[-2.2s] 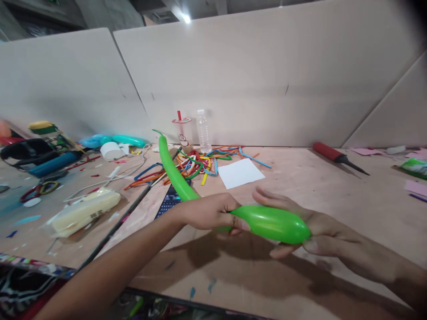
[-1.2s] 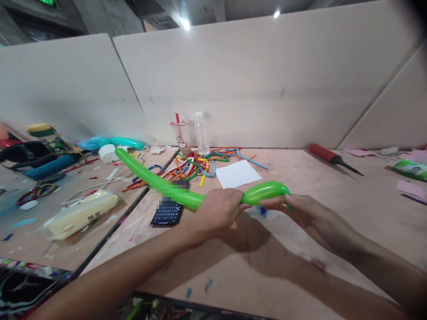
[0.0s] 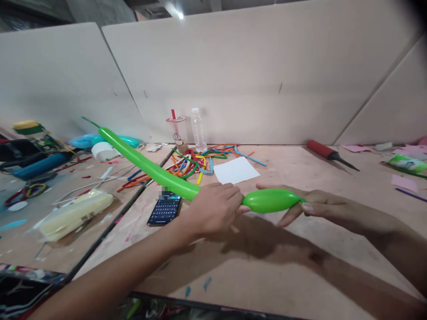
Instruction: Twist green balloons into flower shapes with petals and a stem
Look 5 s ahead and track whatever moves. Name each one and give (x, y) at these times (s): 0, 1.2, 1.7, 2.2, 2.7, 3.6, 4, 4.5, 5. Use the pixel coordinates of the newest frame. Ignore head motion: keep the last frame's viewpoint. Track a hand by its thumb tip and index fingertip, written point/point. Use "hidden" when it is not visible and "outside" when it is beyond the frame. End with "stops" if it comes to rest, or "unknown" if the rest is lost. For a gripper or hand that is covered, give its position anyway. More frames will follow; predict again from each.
long green balloon: (187, 190) (184, 196) (184, 195) (179, 186) (167, 172) (174, 196) (170, 198) stops
left hand: (249, 208)/(235, 206) (242, 188)/(234, 189) (243, 193)/(233, 200) (243, 201)/(236, 201) (245, 208)/(238, 209) (254, 225)/(248, 207) (244, 222)/(239, 208) stops
right hand: (297, 210)/(279, 225) (288, 195)/(263, 203) (286, 193)/(263, 196) (286, 188)/(289, 217) (280, 195)/(284, 204) (266, 212)/(271, 223) (268, 208)/(274, 219) (268, 210)/(270, 219) (270, 209)/(268, 214)

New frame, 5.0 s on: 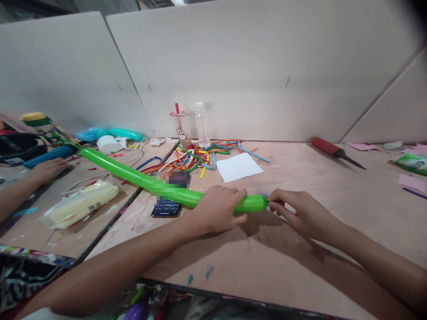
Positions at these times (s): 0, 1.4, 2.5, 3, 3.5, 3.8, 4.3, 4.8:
long green balloon: (175, 193) (179, 192) (186, 197) (187, 201) (122, 209) (134, 197) (176, 190) (174, 193)
left hand: (245, 214)/(239, 204) (244, 207)/(237, 201) (261, 211)/(250, 218) (263, 223)/(239, 241) (234, 177)/(230, 175) (239, 181)/(231, 181) (253, 202)/(246, 190) (249, 197)/(243, 199)
right hand: (272, 204)/(270, 209) (280, 199)/(277, 200) (285, 181)/(285, 190) (251, 232)/(258, 228) (246, 147)/(247, 152) (258, 165)/(259, 171) (275, 184)/(279, 197) (274, 194)/(276, 205)

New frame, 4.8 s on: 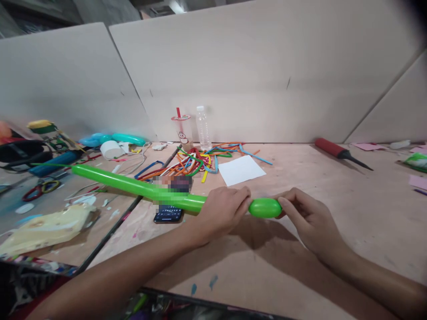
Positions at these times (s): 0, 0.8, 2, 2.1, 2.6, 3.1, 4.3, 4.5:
long green balloon: (176, 198) (169, 193) (170, 191) (170, 191) (172, 192) (176, 193) (176, 190) (175, 189)
left hand: (252, 202)/(246, 204) (254, 207)/(252, 209) (257, 220)/(252, 221) (257, 220)/(251, 222) (258, 222)/(251, 222) (259, 220)/(254, 219) (261, 223)/(254, 225) (260, 224)/(254, 227)
right hand: (279, 198)/(281, 210) (280, 195)/(282, 217) (267, 218)/(264, 226) (267, 219)/(264, 226) (269, 219)/(265, 225) (274, 217)/(272, 224) (270, 228)/(260, 215) (266, 228)/(263, 222)

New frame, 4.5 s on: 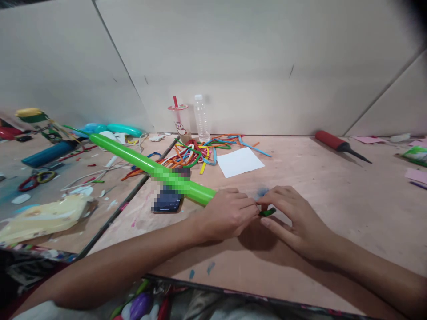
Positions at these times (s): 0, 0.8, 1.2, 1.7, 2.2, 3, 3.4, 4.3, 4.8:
long green balloon: (172, 180) (173, 182) (172, 181) (172, 182) (174, 182) (176, 184) (177, 185) (180, 186) (183, 188)
right hand: (264, 218)/(260, 211) (268, 212)/(267, 220) (267, 213)/(264, 219) (268, 214)/(265, 221) (268, 215)/(266, 222) (268, 216)/(268, 224) (268, 216)/(266, 222) stops

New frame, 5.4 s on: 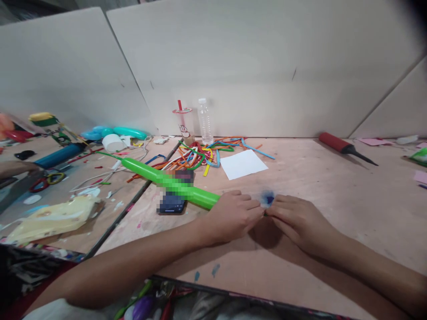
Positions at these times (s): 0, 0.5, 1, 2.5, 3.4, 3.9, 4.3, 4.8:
long green balloon: (187, 191) (183, 189) (190, 179) (188, 191) (195, 188) (204, 182) stops
left hand: (261, 216)/(253, 219) (262, 213)/(255, 216) (261, 223)/(255, 222) (260, 203)/(252, 208) (262, 204)/(256, 210) (263, 206)/(258, 211) (265, 208)/(260, 216) (255, 202)/(253, 209)
right hand: (271, 215)/(268, 224) (267, 217)/(270, 220) (274, 229)/(282, 243) (276, 205)/(280, 212) (276, 204)/(268, 203) (282, 205)/(285, 226) (277, 209)/(280, 224) (277, 211)/(266, 190)

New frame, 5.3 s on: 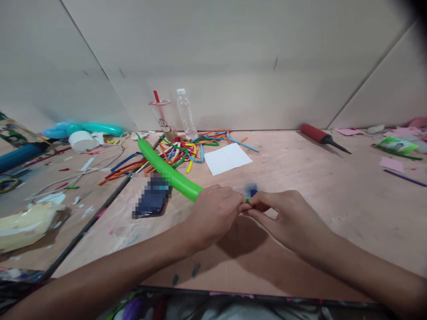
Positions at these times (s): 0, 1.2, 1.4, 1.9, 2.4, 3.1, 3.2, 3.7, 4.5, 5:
long green balloon: (179, 182) (189, 178) (173, 176) (175, 164) (176, 162) (181, 157) stops
left hand: (247, 201)/(238, 210) (244, 214)/(245, 218) (238, 214)/(237, 214) (228, 160)/(229, 171) (237, 160)/(232, 167) (234, 164)/(233, 168) (235, 164)/(234, 170) (235, 161)/(233, 169) (235, 165)/(227, 159) (232, 164)/(235, 165)
right hand: (250, 211)/(247, 212) (253, 200)/(258, 208) (241, 202)/(258, 215) (238, 169)/(247, 188) (236, 171)/(235, 186) (238, 171)/(243, 180) (241, 172)/(245, 178) (239, 165)/(241, 166) (240, 162)/(239, 174) (243, 156)/(244, 167)

